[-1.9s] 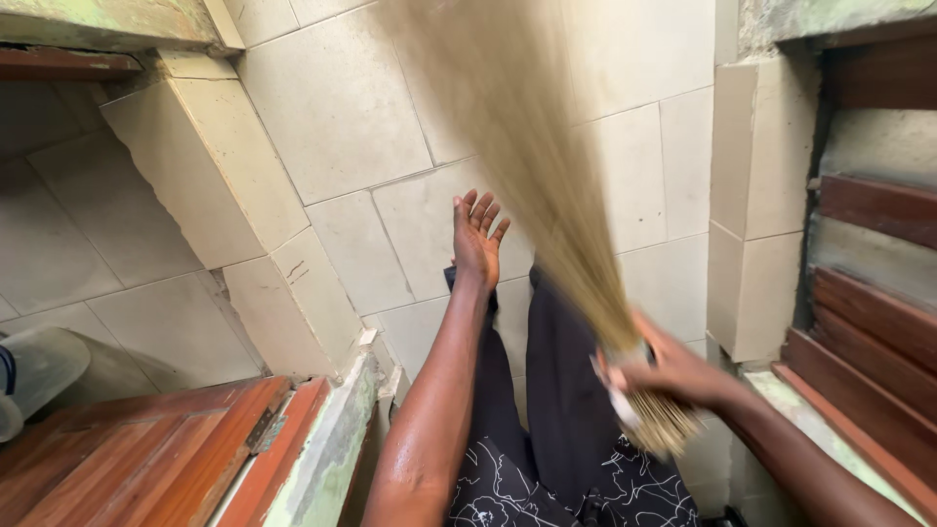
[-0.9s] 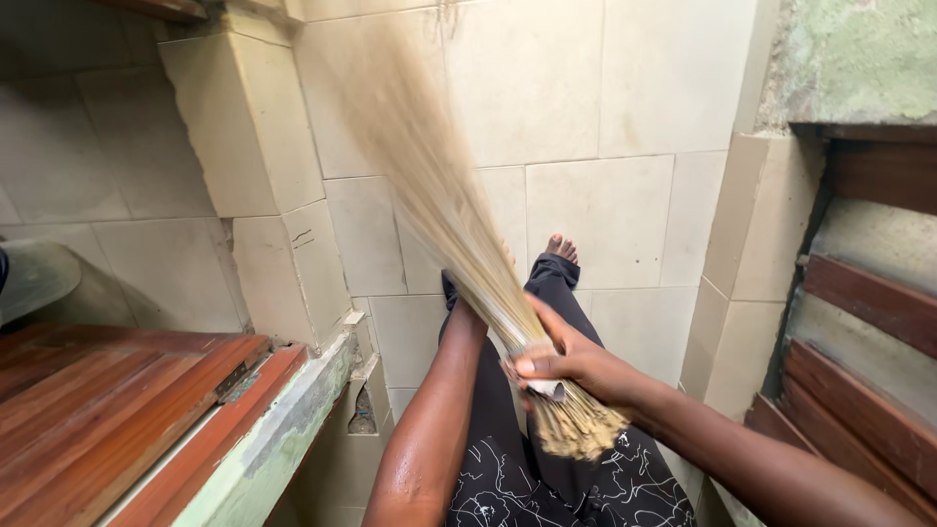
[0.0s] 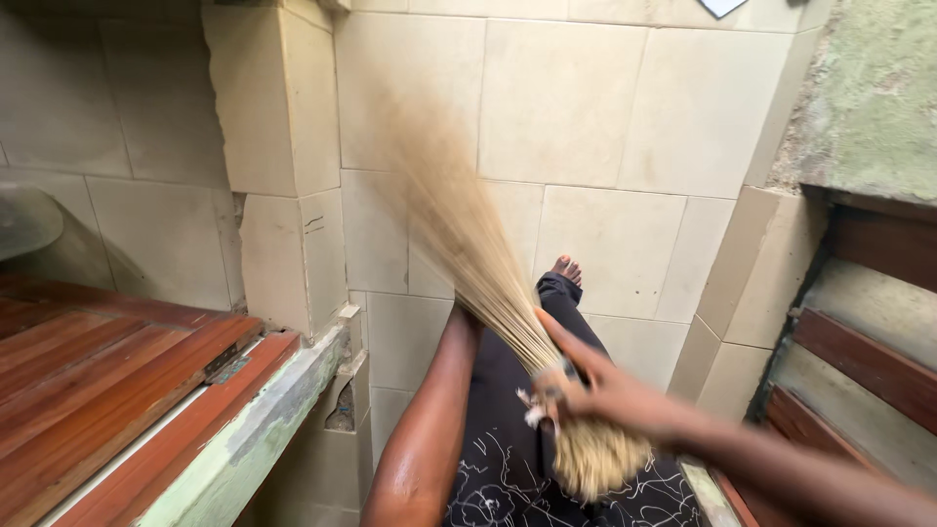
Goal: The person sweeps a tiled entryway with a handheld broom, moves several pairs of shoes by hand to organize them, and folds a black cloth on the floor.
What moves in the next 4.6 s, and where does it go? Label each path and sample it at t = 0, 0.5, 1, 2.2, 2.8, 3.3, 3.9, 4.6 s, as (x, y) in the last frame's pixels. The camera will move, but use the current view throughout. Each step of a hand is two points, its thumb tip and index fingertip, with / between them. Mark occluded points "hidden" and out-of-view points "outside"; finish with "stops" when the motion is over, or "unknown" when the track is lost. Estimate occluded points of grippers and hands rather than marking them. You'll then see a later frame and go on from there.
straw hand broom: (480, 271) (454, 150) (489, 108) (523, 115) (516, 69) stops
left hand: (478, 253)/(491, 240) (418, 247)/(425, 240) (406, 210)/(420, 211) (415, 201)/(437, 202) (380, 143)/(422, 135) (263, 127)/(335, 111) outside outside
right hand: (547, 404)/(541, 308) (452, 259)/(474, 214) (487, 194)/(507, 159) (607, 223)/(605, 174) (545, 212)/(568, 161) (623, 167)/(653, 105) outside outside

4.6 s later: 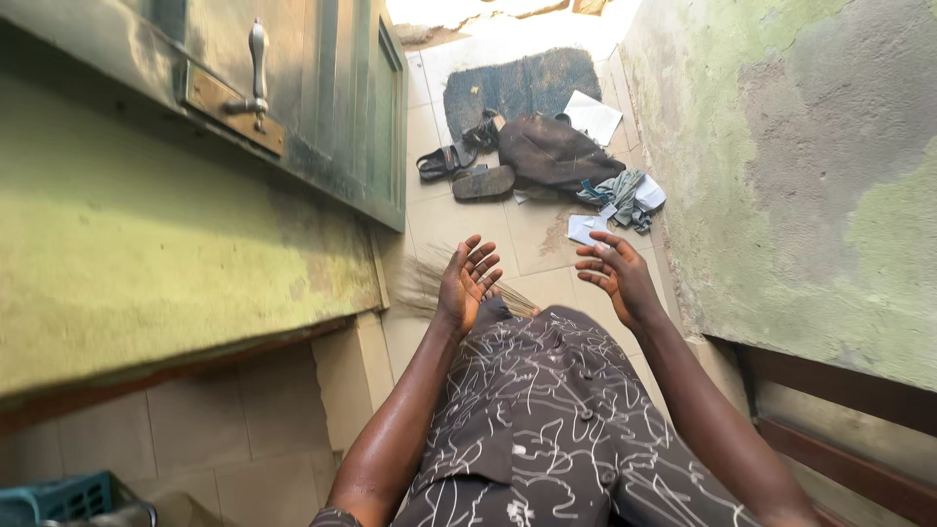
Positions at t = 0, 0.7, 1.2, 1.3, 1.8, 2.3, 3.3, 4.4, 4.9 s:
black cloth: (556, 154) (556, 154) (556, 154) (556, 154) (556, 154) (556, 154) (563, 150) (486, 37) (482, 75)
left hand: (460, 247)/(478, 239) (436, 230)/(453, 224) (444, 210)/(459, 205) (445, 200)/(460, 196) (466, 145)/(478, 145) (486, 184)/(494, 189) (483, 165)/(485, 167) (435, 19)/(435, 9) (435, 37)/(446, 26)
right hand: (601, 248)/(594, 237) (561, 230)/(556, 219) (573, 223)/(568, 216) (570, 212)/(567, 206) (546, 141)/(544, 139) (519, 171)/(522, 160) (515, 156)/(521, 152) (531, 33)/(527, 25) (524, 36)/(510, 25)

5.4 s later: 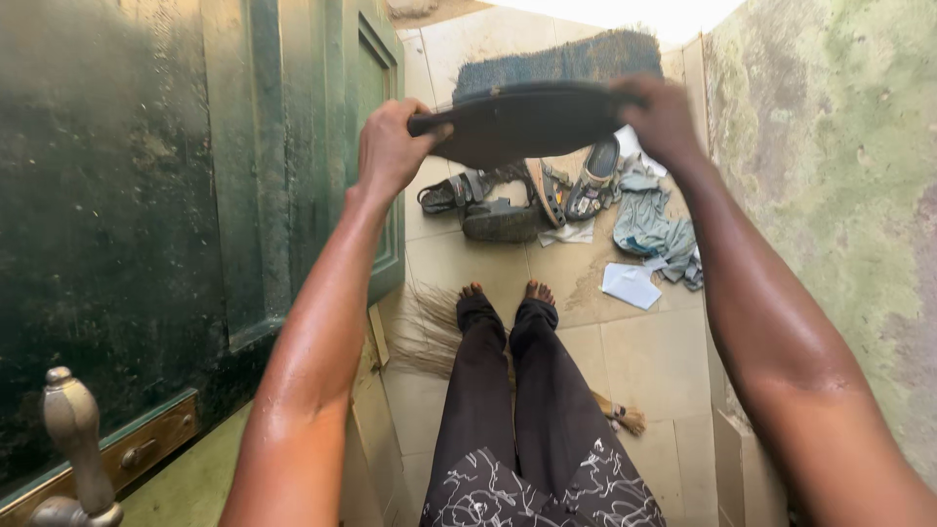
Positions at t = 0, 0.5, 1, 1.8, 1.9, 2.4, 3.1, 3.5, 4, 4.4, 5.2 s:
black cloth: (524, 120) (519, 141) (525, 177) (537, 149) (528, 144) (531, 142) (514, 168) (503, 184) (508, 173) (520, 170) (536, 140)
left hand: (453, 148)/(440, 137) (441, 130)/(434, 142) (507, 219)/(514, 199) (535, 200)/(518, 151) (522, 186)/(521, 165) (460, 129)/(470, 132) (451, 139)/(453, 137) (446, 123)/(465, 129) (437, 137)/(445, 136) (435, 129)/(437, 120) (396, 115)/(417, 115)
right hand: (624, 123)/(600, 102) (600, 118)/(600, 105) (543, 213)/(549, 181) (519, 216)/(526, 164) (513, 206)/(518, 165) (591, 126)/(580, 113) (626, 137)/(615, 131) (563, 164)/(562, 152) (549, 195)/(545, 163) (604, 158)/(602, 138) (670, 119)/(645, 110)

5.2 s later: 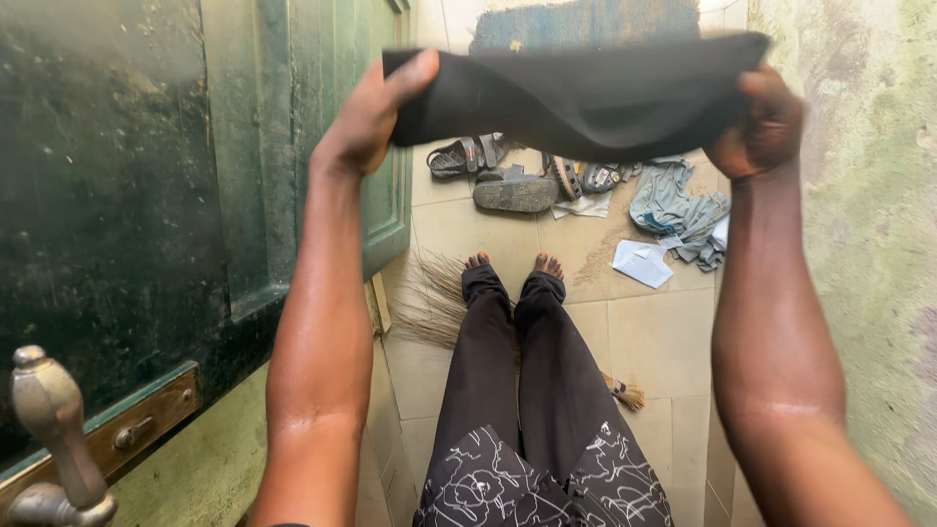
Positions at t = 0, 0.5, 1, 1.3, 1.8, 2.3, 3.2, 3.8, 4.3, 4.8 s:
black cloth: (578, 100) (567, 111) (562, 99) (580, 117) (527, 139) (538, 179) (559, 157) (544, 185) (530, 193) (552, 230)
left hand: (424, 60)/(445, 62) (482, 111)/(503, 127) (544, 157)/(520, 104) (536, 155)/(533, 93) (467, 75)/(500, 80) (507, 168)/(511, 155) (506, 162)/(500, 142) (483, 192)/(498, 152) (490, 201)/(500, 180) (511, 217)/(517, 207)
right hand: (739, 82)/(710, 70) (656, 92)/(632, 74) (593, 142)/(592, 98) (639, 128)/(633, 81) (596, 207)/(577, 139) (620, 167)/(597, 137) (604, 166)/(620, 142) (620, 133)/(588, 126) (566, 219)/(580, 169) (591, 247)/(599, 217)

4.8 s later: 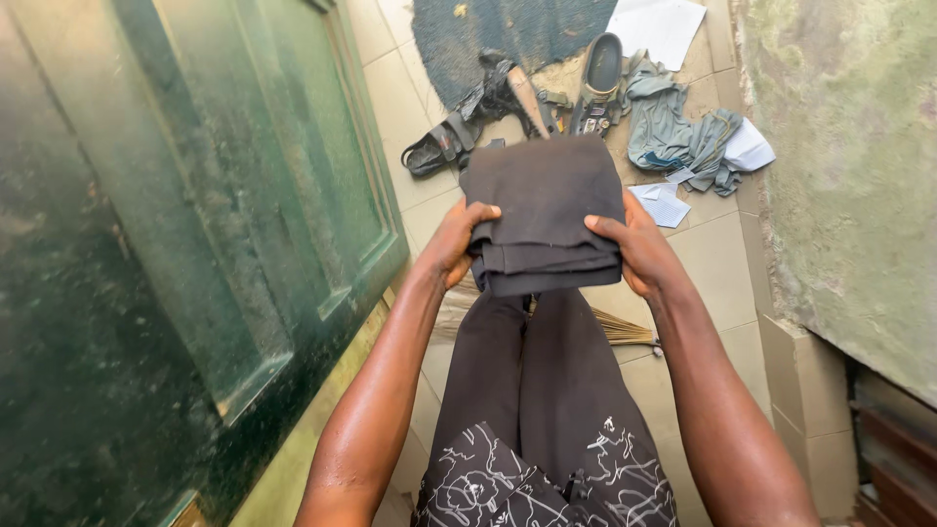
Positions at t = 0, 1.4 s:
black cloth: (542, 212) (705, 351)
left hand: (493, 211)/(498, 196) (674, 325)/(709, 300)
right hand: (588, 221)/(590, 183) (717, 381)/(729, 360)

